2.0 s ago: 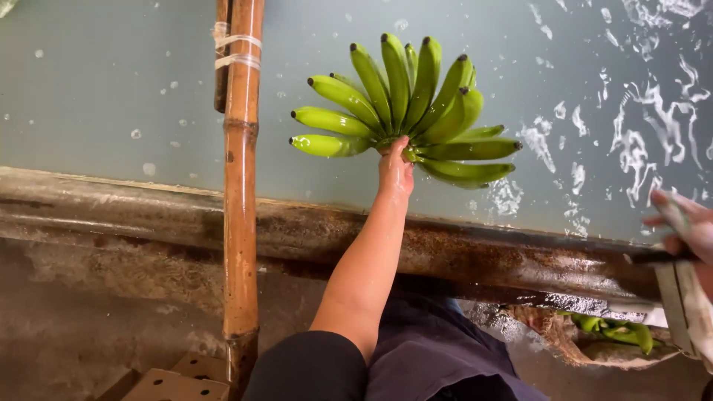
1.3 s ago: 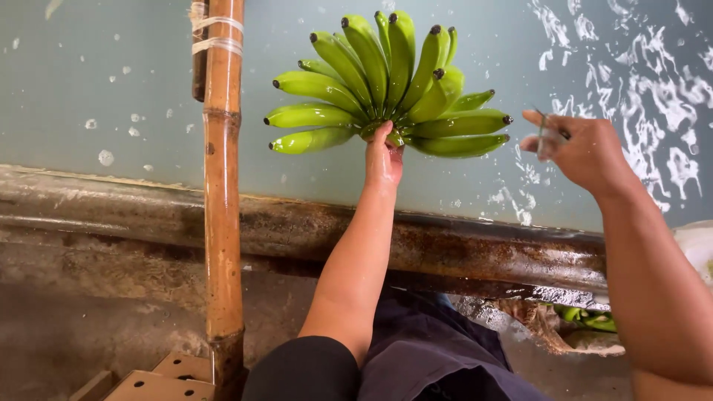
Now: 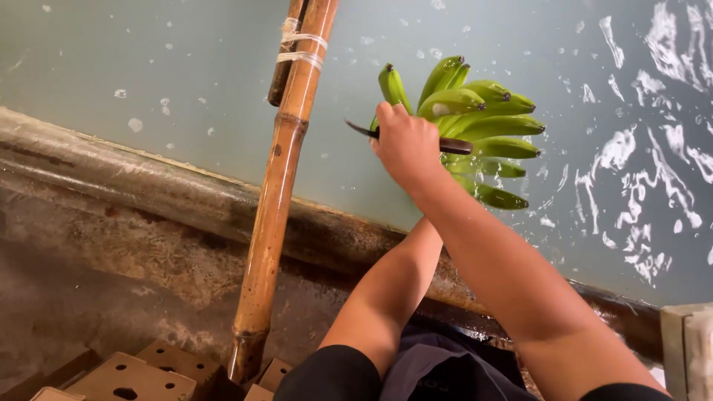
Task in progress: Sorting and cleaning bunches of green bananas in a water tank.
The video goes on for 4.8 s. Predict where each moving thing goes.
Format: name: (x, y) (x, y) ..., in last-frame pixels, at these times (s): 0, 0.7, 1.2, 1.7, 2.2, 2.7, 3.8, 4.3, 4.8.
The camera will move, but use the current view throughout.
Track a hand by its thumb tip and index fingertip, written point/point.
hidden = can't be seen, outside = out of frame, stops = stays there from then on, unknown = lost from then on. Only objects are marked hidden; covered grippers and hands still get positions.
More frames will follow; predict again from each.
large fan-shaped green banana bunch: (462, 128) (435, 137) (450, 144) (451, 142) (446, 143) (445, 145) (449, 150) (436, 144) (435, 145)
curved knife with dark handle: (410, 139) (497, 98) (554, 166) (556, 189) (544, 225) (569, 208) (578, 143) (564, 181) (564, 167)
left hand: (437, 157)/(432, 152) (439, 171)/(433, 159) (445, 178)/(435, 162) (441, 175)/(431, 160) (438, 173)/(427, 159) (436, 174)/(426, 160) (438, 178)/(427, 164) (433, 174)/(422, 162) (430, 176)/(420, 166)
right hand: (372, 145)/(388, 122) (466, 96)/(460, 82) (539, 163)/(545, 137) (543, 184)/(547, 165) (531, 216)/(559, 186) (547, 184)/(559, 150) (544, 132)/(513, 90) (533, 174)/(512, 125) (528, 158)/(514, 120)

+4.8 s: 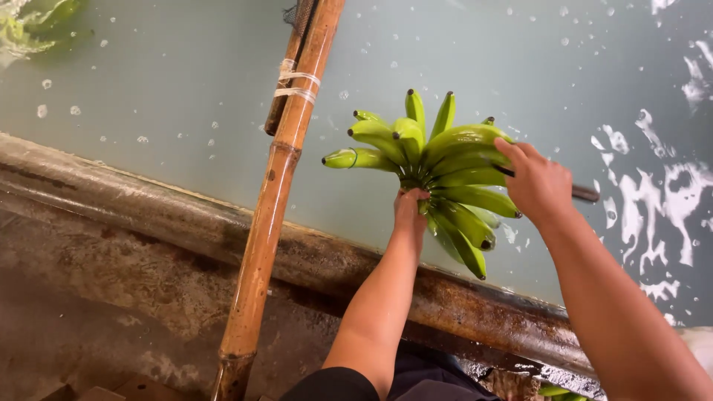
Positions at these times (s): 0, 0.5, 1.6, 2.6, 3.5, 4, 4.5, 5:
large fan-shaped green banana bunch: (429, 165) (428, 165) (428, 165) (427, 169) (420, 164) (435, 167) (436, 169) (423, 192)
curved knife with dark handle: (546, 184) (536, 225) (505, 263) (536, 136) (541, 108) (549, 175) (545, 184) (598, 255)
left hand: (424, 194)/(415, 184) (423, 193)/(414, 180) (425, 192)/(414, 182) (428, 195)/(418, 182) (434, 194)/(423, 181) (434, 193)/(421, 179) (432, 191)/(420, 179) (404, 191)/(393, 188)
right hand: (513, 175)/(499, 141) (513, 212)/(506, 172) (497, 257)/(497, 230) (492, 149)/(522, 138) (503, 115)/(519, 131) (533, 177)/(538, 189) (522, 178)/(533, 203) (572, 251)/(573, 267)

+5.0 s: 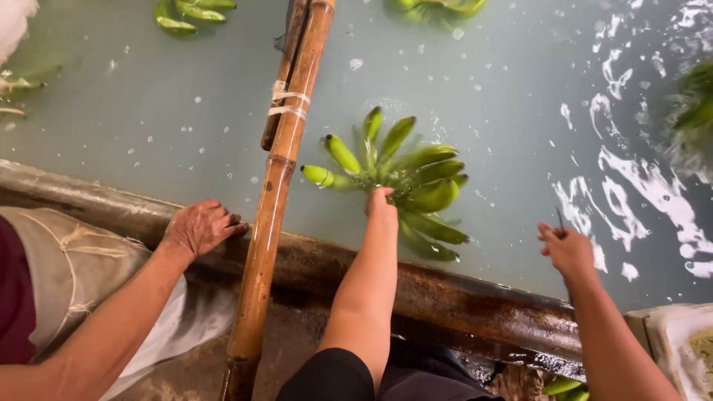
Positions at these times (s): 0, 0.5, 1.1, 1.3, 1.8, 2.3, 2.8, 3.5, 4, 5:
large fan-shaped green banana bunch: (396, 180) (329, 169) (141, 93) stops
curved knife with dark handle: (561, 229) (541, 292) (548, 295) (545, 292) (547, 282) (487, 235) (423, 72) (435, 144) (542, 288) (559, 289)
smaller curved green banana bunch: (437, 8) (437, 8) (437, 8) (437, 8) (437, 8) (437, 8) (364, 17) (378, 97) (416, 137) (432, 174)
left hand: (384, 189)/(373, 188) (316, 171)/(282, 174) (453, 159)/(450, 132) (427, 194)/(425, 171) (400, 239)/(399, 221) (349, 243)/(343, 244) (353, 236)/(350, 238) (355, 231)/(352, 235) (429, 172)/(417, 159) (360, 157)/(386, 153)
right hand: (539, 228)/(542, 243) (538, 295)/(545, 292) (545, 295)/(551, 288) (542, 293)/(548, 286) (545, 284)/(549, 279) (488, 240)/(488, 235) (401, 78)/(396, 50) (414, 144)/(405, 137) (523, 279)/(525, 270) (540, 277)/(541, 269)

